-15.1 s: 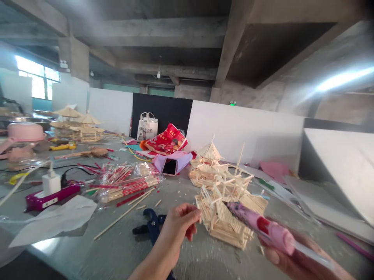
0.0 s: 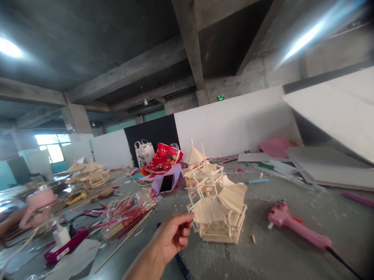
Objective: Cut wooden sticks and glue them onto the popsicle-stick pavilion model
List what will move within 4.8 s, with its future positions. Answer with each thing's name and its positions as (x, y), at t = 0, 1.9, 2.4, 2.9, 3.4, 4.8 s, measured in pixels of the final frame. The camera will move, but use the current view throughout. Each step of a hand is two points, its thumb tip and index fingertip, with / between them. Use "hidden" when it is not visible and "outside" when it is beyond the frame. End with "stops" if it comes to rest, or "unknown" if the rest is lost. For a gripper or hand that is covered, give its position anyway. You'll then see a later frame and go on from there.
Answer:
right hand: (258, 222)/(263, 233) (265, 219)/(264, 235) (274, 204)/(279, 228) (269, 202)/(276, 225) (269, 201)/(278, 225) (270, 200)/(275, 224)

